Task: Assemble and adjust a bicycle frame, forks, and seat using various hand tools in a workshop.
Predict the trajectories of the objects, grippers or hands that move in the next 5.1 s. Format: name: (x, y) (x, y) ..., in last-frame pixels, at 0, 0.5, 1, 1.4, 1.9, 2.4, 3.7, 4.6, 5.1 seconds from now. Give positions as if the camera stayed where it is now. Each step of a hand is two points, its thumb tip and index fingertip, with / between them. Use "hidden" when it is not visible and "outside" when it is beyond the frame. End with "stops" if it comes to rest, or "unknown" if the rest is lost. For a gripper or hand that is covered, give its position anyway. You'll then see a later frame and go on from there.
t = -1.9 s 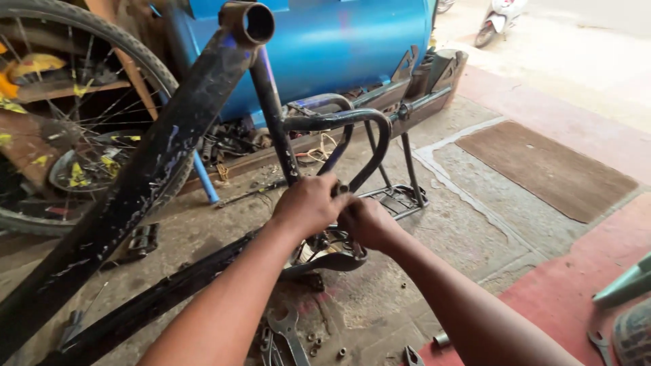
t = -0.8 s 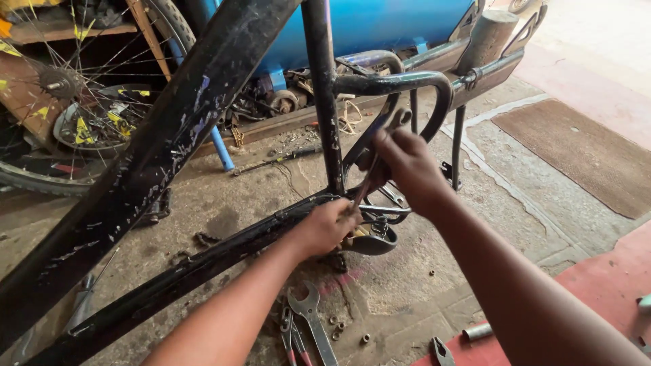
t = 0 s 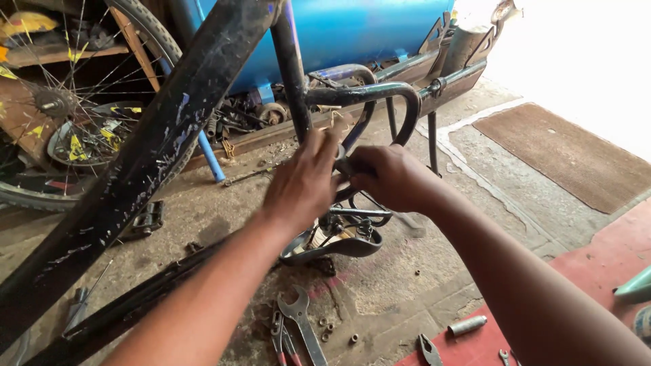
silver ring spanner: (341, 173) (359, 200) (352, 201) (345, 207) (312, 228) (304, 228) (313, 256) (362, 202) (348, 208)
black bicycle saddle: (336, 242) (339, 241) (337, 241) (336, 242) (334, 243) (341, 240) (326, 233) stops
left hand: (339, 168)/(344, 118) (303, 287)/(299, 250) (304, 290)/(300, 245) (303, 291)/(298, 244) (297, 280)/(292, 241) (302, 263)/(301, 239) (265, 236)/(265, 229) (295, 235)/(280, 224) (295, 215)/(280, 221)
right hand: (354, 180)/(358, 175) (355, 180)/(363, 182) (346, 179)/(357, 181) (336, 188)/(343, 187) (291, 230)/(300, 225) (282, 235)/(294, 235) (253, 274)/(269, 289) (372, 166)/(372, 177) (347, 178)/(348, 186)

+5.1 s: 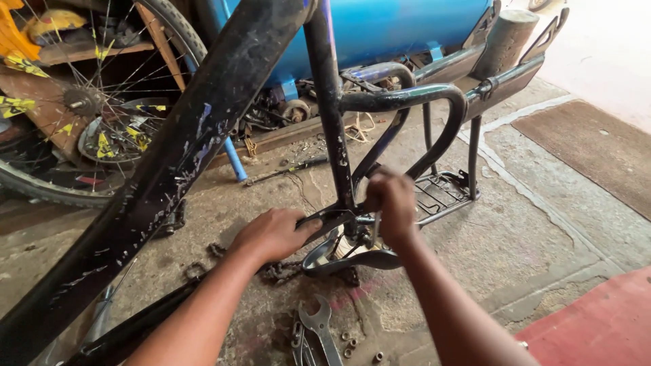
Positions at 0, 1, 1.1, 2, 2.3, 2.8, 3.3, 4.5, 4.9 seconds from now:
silver ring spanner: (377, 218) (338, 264) (343, 260) (344, 255) (336, 263) (394, 211) (365, 224) (359, 235) (343, 257)
right hand: (377, 184)/(379, 193) (291, 313)/(300, 307) (300, 293)/(309, 290) (297, 266)/(308, 275) (282, 288)/(293, 292) (413, 160)/(404, 171) (363, 193)/(354, 201) (349, 214)/(348, 223) (301, 292)/(302, 294)

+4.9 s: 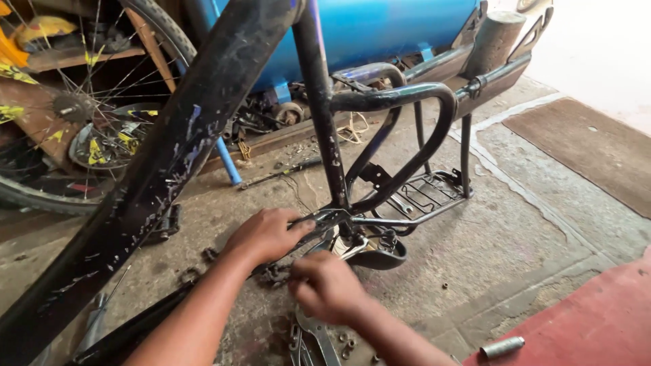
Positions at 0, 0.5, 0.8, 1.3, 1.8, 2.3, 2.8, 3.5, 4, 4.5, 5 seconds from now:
silver ring spanner: (340, 257) (351, 243) (374, 221) (328, 268) (334, 267) (367, 220) (379, 213) (334, 260) (336, 268) (340, 263) (369, 218)
right hand: (298, 294)/(299, 296) (345, 233)/(332, 226) (378, 199)/(381, 205) (284, 321)/(292, 312) (298, 308)/(304, 306) (369, 193)/(360, 203) (386, 174)/(383, 188) (301, 284)/(294, 291) (298, 305)/(307, 302) (300, 294)/(302, 293) (369, 191)/(355, 192)

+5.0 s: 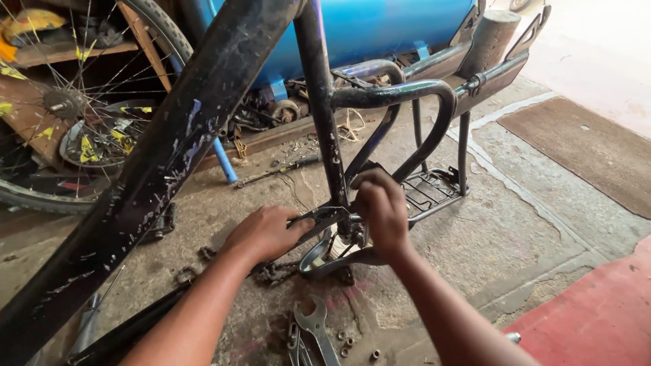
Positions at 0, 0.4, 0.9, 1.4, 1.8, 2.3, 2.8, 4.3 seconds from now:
silver ring spanner: (367, 216) (372, 210) (374, 208) (330, 268) (331, 266) (373, 217) (376, 217) (357, 225)
right hand: (367, 188)/(353, 189) (374, 172)/(364, 177) (380, 173)/(369, 173) (282, 329)/(279, 310) (281, 313)/(296, 301) (406, 174)/(376, 190) (400, 175)/(378, 189) (358, 194)/(352, 219)

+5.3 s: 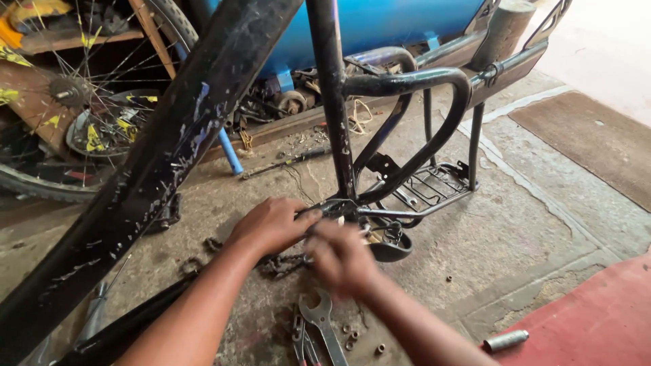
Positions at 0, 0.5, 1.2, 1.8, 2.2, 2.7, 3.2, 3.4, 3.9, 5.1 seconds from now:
silver ring spanner: (348, 242) (382, 213) (343, 264) (368, 227) (379, 218) (370, 266) (443, 286) (484, 331) stops
black bicycle saddle: (366, 244) (366, 244) (366, 244) (366, 244) (366, 244) (366, 244) (366, 244) (364, 251) (365, 245) (386, 266)
left hand: (320, 216)/(305, 227) (323, 216)/(309, 220) (322, 218)/(309, 216) (323, 217)/(310, 217) (325, 214)/(308, 226) (326, 211)/(311, 212) (353, 290)/(351, 268) (329, 277)/(321, 238) (338, 272)/(321, 225) (381, 316)/(362, 297)
right hand: (315, 242)/(316, 257) (398, 175)/(386, 192) (298, 305)/(312, 307) (369, 206)/(361, 228) (378, 193)/(371, 206) (319, 296)/(320, 299) (401, 315)/(410, 323) (406, 267)/(404, 274) (423, 160)/(414, 158) (415, 166)/(410, 161)

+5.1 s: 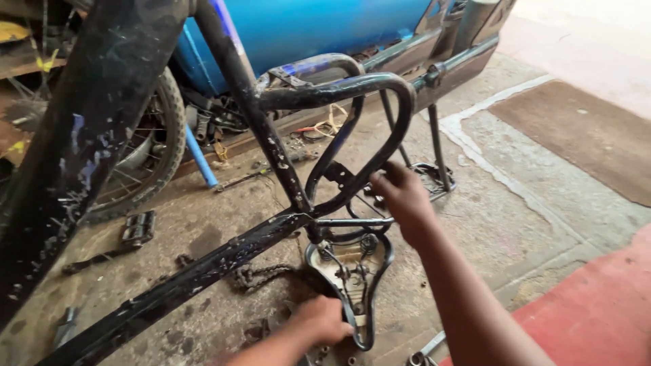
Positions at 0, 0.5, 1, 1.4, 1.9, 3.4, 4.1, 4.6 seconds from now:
black bicycle saddle: (351, 277) (356, 278) (376, 286) (365, 228) (400, 249) (387, 106) (232, 1) outside
left hand: (351, 327)/(334, 308) (315, 294)/(314, 272) (317, 268)/(305, 244) (357, 221)/(328, 204) (390, 242)/(381, 210) (358, 136)/(375, 73) (241, 104)/outside outside
right hand: (371, 174)/(369, 168) (370, 316)/(380, 303) (422, 297)/(422, 276) (412, 271)/(412, 256) (531, 189)/(560, 136) (386, 92)/(341, 68) (245, 153)/(229, 111) (76, 355)/(71, 280)

